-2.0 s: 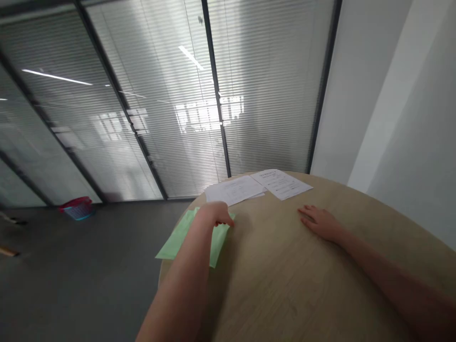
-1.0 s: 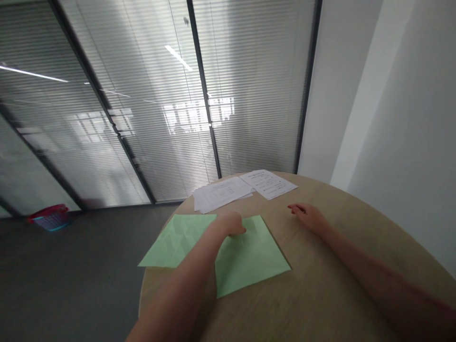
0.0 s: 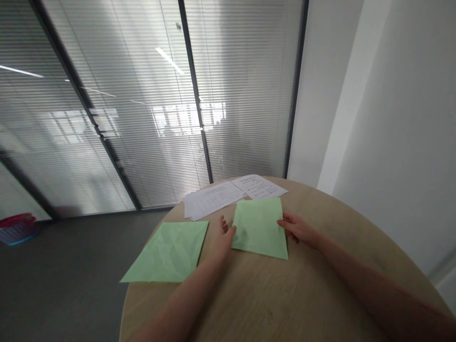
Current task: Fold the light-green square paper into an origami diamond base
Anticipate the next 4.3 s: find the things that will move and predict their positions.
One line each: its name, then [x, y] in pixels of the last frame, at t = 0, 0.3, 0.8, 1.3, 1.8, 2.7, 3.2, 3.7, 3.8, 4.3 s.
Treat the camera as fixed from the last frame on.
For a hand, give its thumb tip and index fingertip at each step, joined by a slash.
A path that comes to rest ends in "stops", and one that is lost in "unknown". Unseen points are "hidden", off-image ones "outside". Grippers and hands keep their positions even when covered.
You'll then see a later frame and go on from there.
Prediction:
light-green square origami paper: [259, 227] [262, 232] [262, 235] [270, 242] [262, 272] [267, 242] [263, 250] [256, 263] [255, 263] [252, 271]
left hand: [234, 224]/[224, 215] [237, 228]/[227, 220] [243, 233]/[246, 236] [237, 237]/[239, 234] [253, 252]/[246, 260] [244, 238]/[244, 234] [245, 234]/[245, 231] [248, 242]/[251, 243] [248, 241]/[250, 241] [251, 241]/[252, 243]
right hand: [276, 223]/[273, 221] [280, 225]/[276, 224] [281, 228]/[274, 222] [285, 226]/[280, 224] [279, 238]/[276, 239] [280, 223]/[276, 222] [276, 226]/[276, 230] [273, 243]/[271, 241] [273, 241]/[269, 239] [281, 245]/[265, 249]

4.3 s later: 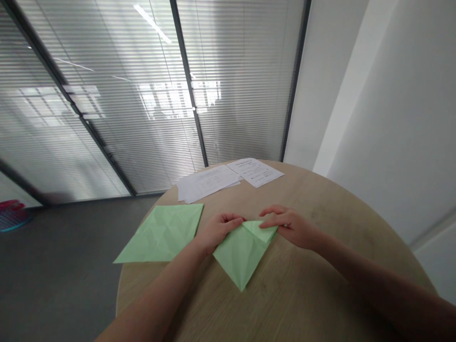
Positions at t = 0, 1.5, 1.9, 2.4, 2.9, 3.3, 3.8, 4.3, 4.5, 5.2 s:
light-green square origami paper: [246, 249] [247, 245] [244, 248] [243, 249] [242, 244] [251, 218] [249, 206] [257, 237] [256, 244] [260, 245]
left hand: [246, 221]/[246, 223] [246, 224]/[245, 224] [246, 225]/[243, 234] [245, 225]/[241, 233] [244, 222]/[240, 228] [231, 211]/[232, 207] [241, 210]/[242, 215] [245, 226]/[243, 233] [247, 230]/[249, 227] [249, 262]/[254, 233]
right hand: [275, 225]/[259, 229] [267, 220]/[273, 229] [264, 216]/[267, 223] [267, 214]/[270, 224] [270, 204]/[266, 208] [275, 201]/[277, 206] [256, 247]/[256, 251] [272, 215]/[269, 214] [264, 229]/[259, 227] [265, 230]/[259, 230]

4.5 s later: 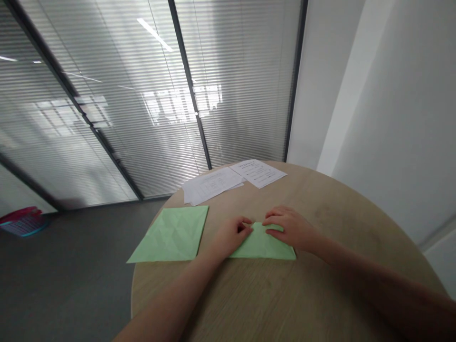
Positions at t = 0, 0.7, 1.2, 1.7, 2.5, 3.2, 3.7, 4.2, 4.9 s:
light-green square origami paper: [261, 243] [264, 244] [262, 246] [261, 245] [261, 238] [265, 246] [261, 253] [252, 231] [247, 238]
left hand: [251, 230]/[253, 227] [254, 261]/[258, 233] [254, 255]/[259, 231] [250, 248]/[247, 255] [240, 234]/[238, 240] [251, 232]/[251, 220] [258, 232]/[252, 244] [244, 217]/[244, 221] [242, 217]/[243, 215]
right hand: [268, 229]/[263, 227] [269, 230]/[263, 230] [266, 233]/[256, 228] [263, 234]/[259, 228] [263, 228]/[258, 215] [269, 223]/[269, 223] [264, 226]/[265, 228] [264, 223]/[263, 212] [272, 232]/[262, 237]

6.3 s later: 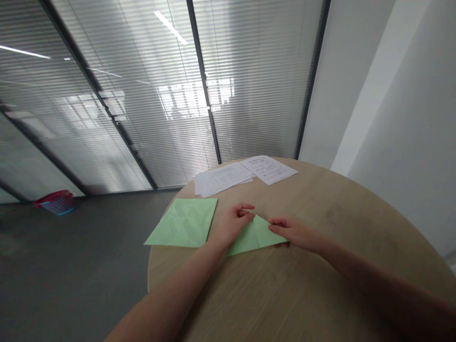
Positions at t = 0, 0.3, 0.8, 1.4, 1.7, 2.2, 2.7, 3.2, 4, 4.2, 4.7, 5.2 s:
light-green square origami paper: [256, 236] [256, 236] [255, 235] [245, 221] [253, 232] [261, 237] [266, 239] [261, 237] [255, 236] [252, 239] [258, 245] [260, 245]
left hand: [256, 215]/[255, 210] [254, 215]/[255, 210] [253, 216]/[254, 211] [243, 205]/[239, 200] [251, 213]/[249, 209] [252, 228]/[259, 225] [256, 235]/[267, 232] [253, 231]/[253, 229] [252, 230]/[246, 222] [252, 230]/[244, 224] [257, 225]/[254, 227] [259, 222]/[256, 228]
right hand: [266, 228]/[265, 234] [267, 228]/[262, 231] [270, 228]/[263, 226] [279, 215]/[272, 211] [275, 218]/[270, 214] [275, 234]/[267, 234] [278, 234]/[276, 240] [285, 234]/[285, 242] [278, 217]/[283, 225] [271, 224]/[271, 227] [268, 230]/[266, 234] [269, 230]/[269, 233]

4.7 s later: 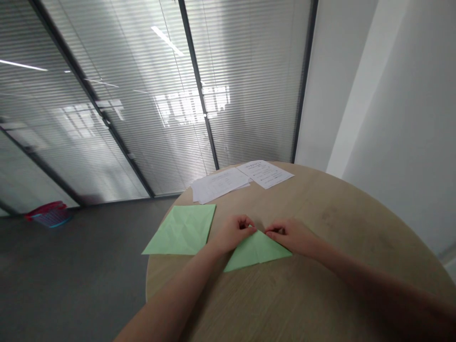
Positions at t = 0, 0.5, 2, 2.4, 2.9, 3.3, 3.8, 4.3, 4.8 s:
light-green square origami paper: [257, 250] [259, 250] [259, 243] [258, 247] [256, 249] [258, 246] [266, 251] [269, 249] [283, 227]
right hand: [267, 234]/[265, 239] [268, 234]/[268, 238] [266, 234]/[268, 238] [263, 236]/[264, 244] [266, 239]/[268, 246] [265, 234]/[265, 239] [265, 230]/[264, 233] [269, 226]/[268, 228] [283, 207]/[283, 210]

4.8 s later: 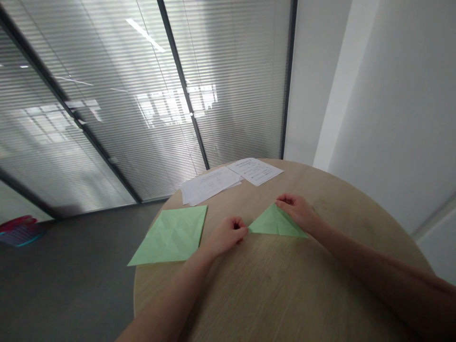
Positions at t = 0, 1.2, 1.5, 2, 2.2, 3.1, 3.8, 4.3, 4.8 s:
light-green square origami paper: [276, 223] [260, 233] [258, 232] [254, 214] [253, 208] [265, 216] [265, 220] [261, 222] [261, 221]
left hand: [246, 232]/[242, 235] [255, 232]/[257, 232] [254, 229]/[256, 227] [250, 216]/[250, 211] [247, 214]/[247, 202] [267, 225]/[254, 205] [255, 226]/[260, 204] [249, 224]/[257, 206] [248, 220]/[254, 213]

